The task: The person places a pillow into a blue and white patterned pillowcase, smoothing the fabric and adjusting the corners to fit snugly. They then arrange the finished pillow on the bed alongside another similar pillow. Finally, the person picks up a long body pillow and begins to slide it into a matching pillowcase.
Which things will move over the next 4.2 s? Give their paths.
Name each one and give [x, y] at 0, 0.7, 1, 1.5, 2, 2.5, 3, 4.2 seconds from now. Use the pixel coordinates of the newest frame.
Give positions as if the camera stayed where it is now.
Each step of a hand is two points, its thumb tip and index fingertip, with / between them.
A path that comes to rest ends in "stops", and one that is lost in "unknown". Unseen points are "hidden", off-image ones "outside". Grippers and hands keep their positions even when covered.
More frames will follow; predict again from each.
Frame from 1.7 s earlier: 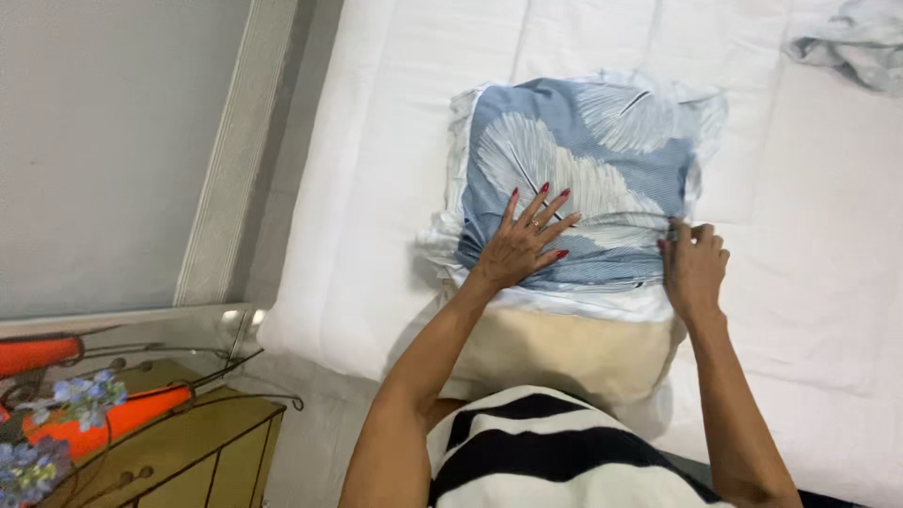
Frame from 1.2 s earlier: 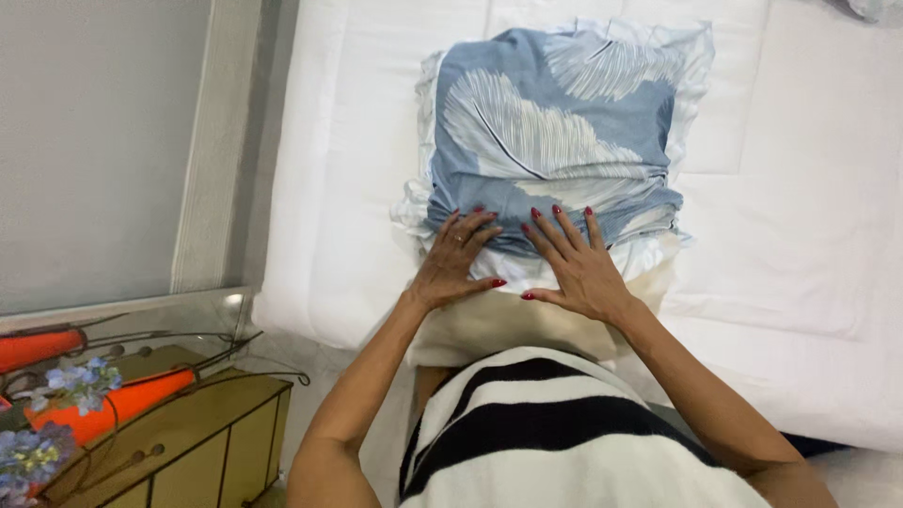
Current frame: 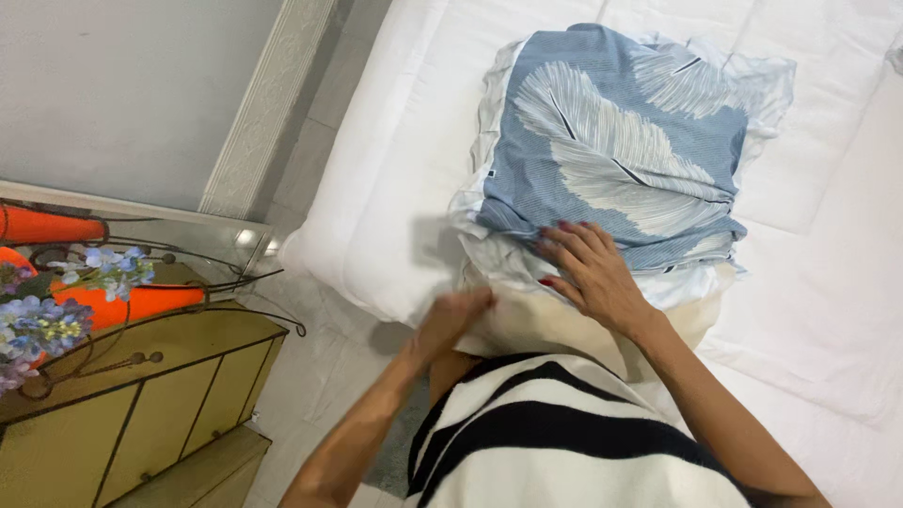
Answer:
blue and white feather-print pillowcase: [617, 162] [598, 158] [578, 150] [547, 166] [558, 191] [544, 194] [570, 179] [608, 194]
beige pillow: [586, 299] [565, 300] [542, 306] [564, 307] [532, 340] [556, 356] [585, 347] hidden
left hand: [483, 307]/[480, 303] [426, 278]/[420, 285] [448, 250]/[424, 235] [575, 292]/[574, 251] [592, 338]/[602, 336] [604, 363]/[609, 344] [576, 324]/[602, 272] [488, 303]/[487, 299]
right hand: [544, 283]/[542, 250] [526, 269]/[528, 247] [540, 296]/[546, 235] [593, 285]/[612, 237] [622, 357]/[623, 344] [675, 319]/[676, 311] [585, 283]/[621, 237] [527, 329]/[516, 287]

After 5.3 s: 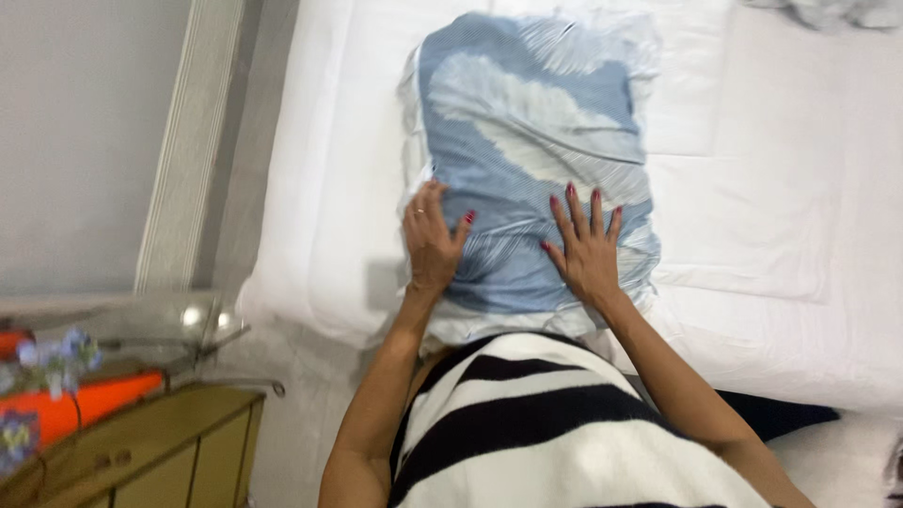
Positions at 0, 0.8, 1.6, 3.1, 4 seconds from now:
blue and white feather-print pillowcase: [533, 169] [567, 210] [566, 195] [557, 210] [554, 189]
left hand: [471, 218]/[445, 187] [483, 164]/[466, 146] [451, 178]/[447, 187] [439, 183]/[425, 188] [456, 178]/[452, 167]
right hand: [542, 242]/[554, 197] [629, 147]/[645, 128] [630, 132]/[637, 138] [482, 170]/[485, 153] [547, 162]/[546, 124]

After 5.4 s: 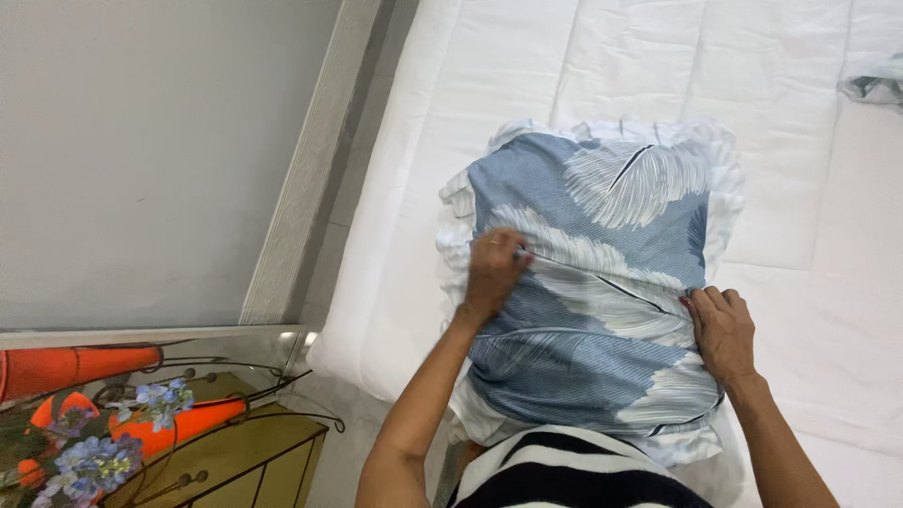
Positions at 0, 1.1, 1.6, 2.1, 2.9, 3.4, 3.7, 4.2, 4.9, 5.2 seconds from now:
blue and white feather-print pillowcase: [593, 282] [584, 314] [565, 305] [550, 287] [537, 306] [543, 291] [539, 294] [542, 302] [465, 282] [468, 287]
left hand: [529, 257]/[520, 246] [449, 195]/[439, 191] [458, 299]/[461, 297] [463, 308]/[452, 288] [568, 377]/[564, 346] [616, 330]/[615, 323] [618, 375]/[615, 367] [445, 351]/[436, 331] [470, 360]/[468, 336] [546, 362]/[537, 328]
right hand: [685, 302]/[691, 301] [509, 268]/[511, 228] [488, 298]/[486, 263] [514, 337]/[505, 296] [619, 353]/[622, 320] [648, 335]/[650, 312] [675, 392]/[668, 377] [491, 374]/[484, 347] [497, 375]/[493, 358] [598, 328]/[592, 302]

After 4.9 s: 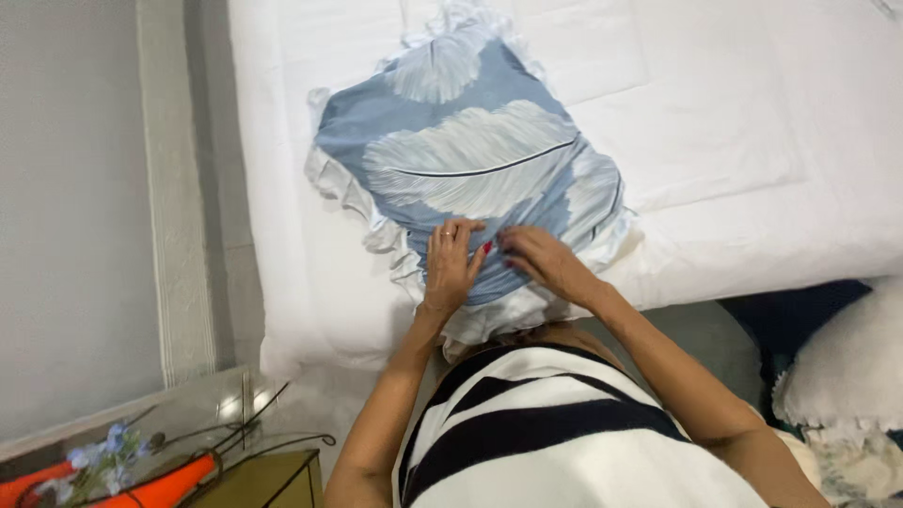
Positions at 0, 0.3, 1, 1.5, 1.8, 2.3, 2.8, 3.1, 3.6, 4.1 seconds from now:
blue and white feather-print pillowcase: [473, 176] [471, 187] [485, 201] [494, 71] [535, 105] [504, 124] [504, 121] [514, 143] [532, 149] [525, 184]
beige pillow: hidden hidden hidden [577, 233] [587, 236] [572, 239] [592, 249] [601, 275] [597, 289] [583, 314]
left hand: [486, 254]/[482, 230] [555, 248]/[545, 215] [594, 241]/[601, 228] [492, 169]/[484, 147] [493, 243]/[488, 228] [535, 228]/[528, 195] [479, 260]/[485, 245] [517, 296]/[528, 287] [533, 262]/[522, 256] [441, 228]/[445, 230]
right hand: [514, 264]/[509, 247] [597, 211]/[591, 186] [625, 211]/[622, 196] [660, 160]/[602, 111] [530, 210]/[521, 141] [549, 224]/[550, 167] [639, 162]/[624, 122] [674, 227]/[646, 195] [599, 182]/[582, 141] [586, 135]/[598, 141]

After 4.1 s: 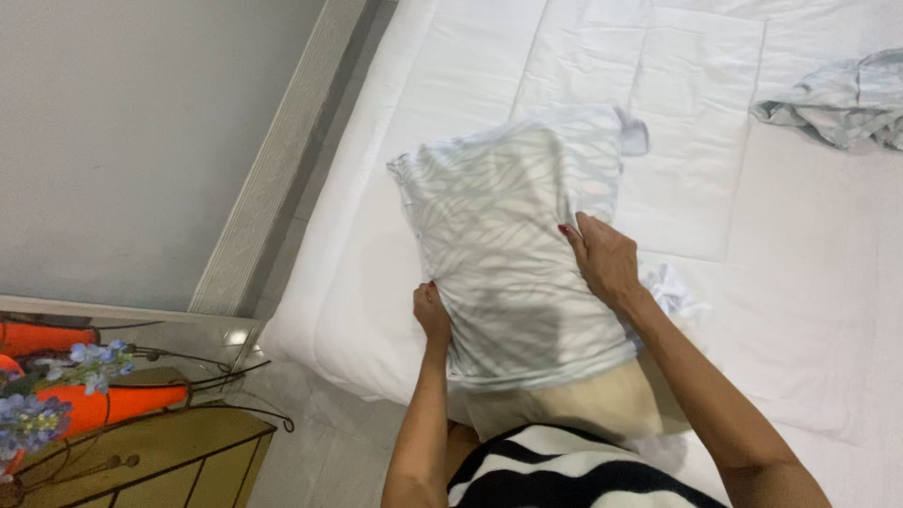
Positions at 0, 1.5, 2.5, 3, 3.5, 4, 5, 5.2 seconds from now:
blue and white feather-print pillowcase: [519, 254] [512, 178] [523, 202] [523, 193] [515, 185] [527, 200] [545, 223] [540, 226]
beige pillow: [564, 392] [553, 321] [526, 342] [561, 329] [554, 317] [587, 325] [643, 361] [648, 359]
left hand: [433, 284]/[437, 286] [522, 295]/[514, 287] [580, 332]/[579, 302] [404, 291]/[409, 287] [429, 288]/[414, 274] [452, 337]/[429, 318] [637, 351]/[634, 340] [633, 393]/[664, 354]
right hand: [580, 219]/[592, 225] [534, 284]/[526, 247] [625, 310]/[624, 298] [478, 324]/[472, 317] [449, 339]/[428, 300] [485, 341]/[484, 328] [673, 311]/[681, 286] [669, 322]/[668, 299]

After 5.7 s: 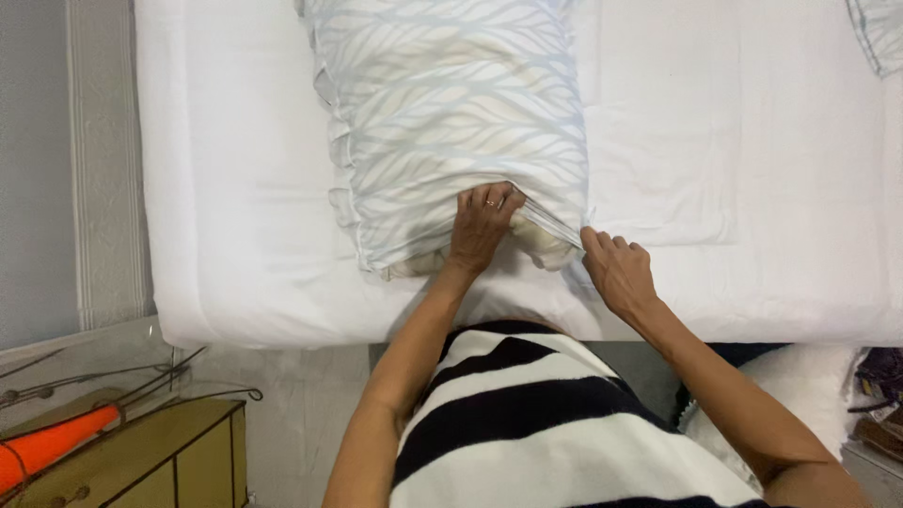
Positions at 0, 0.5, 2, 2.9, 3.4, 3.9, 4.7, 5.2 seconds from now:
blue and white feather-print pillowcase: [454, 113] [471, 93] [419, 93] [449, 108] [439, 125] [456, 74] [461, 57] [464, 101]
beige pillow: [515, 240] [510, 227] [486, 228] [465, 245] [471, 253] [533, 193] [528, 142] [571, 231]
left hand: [503, 212]/[517, 197] [496, 232]/[483, 210] [381, 191]/[347, 170] [401, 272]/[394, 270] [543, 236]/[568, 217] [529, 192]/[554, 164] [517, 124]/[542, 76] [563, 246]/[594, 203]
right hand: [590, 262]/[588, 245] [518, 244]/[513, 198] [376, 200]/[351, 152] [488, 234]/[474, 199] [581, 207]/[583, 187] [634, 179]/[624, 177] [606, 131]/[632, 99] [663, 214]/[666, 187]

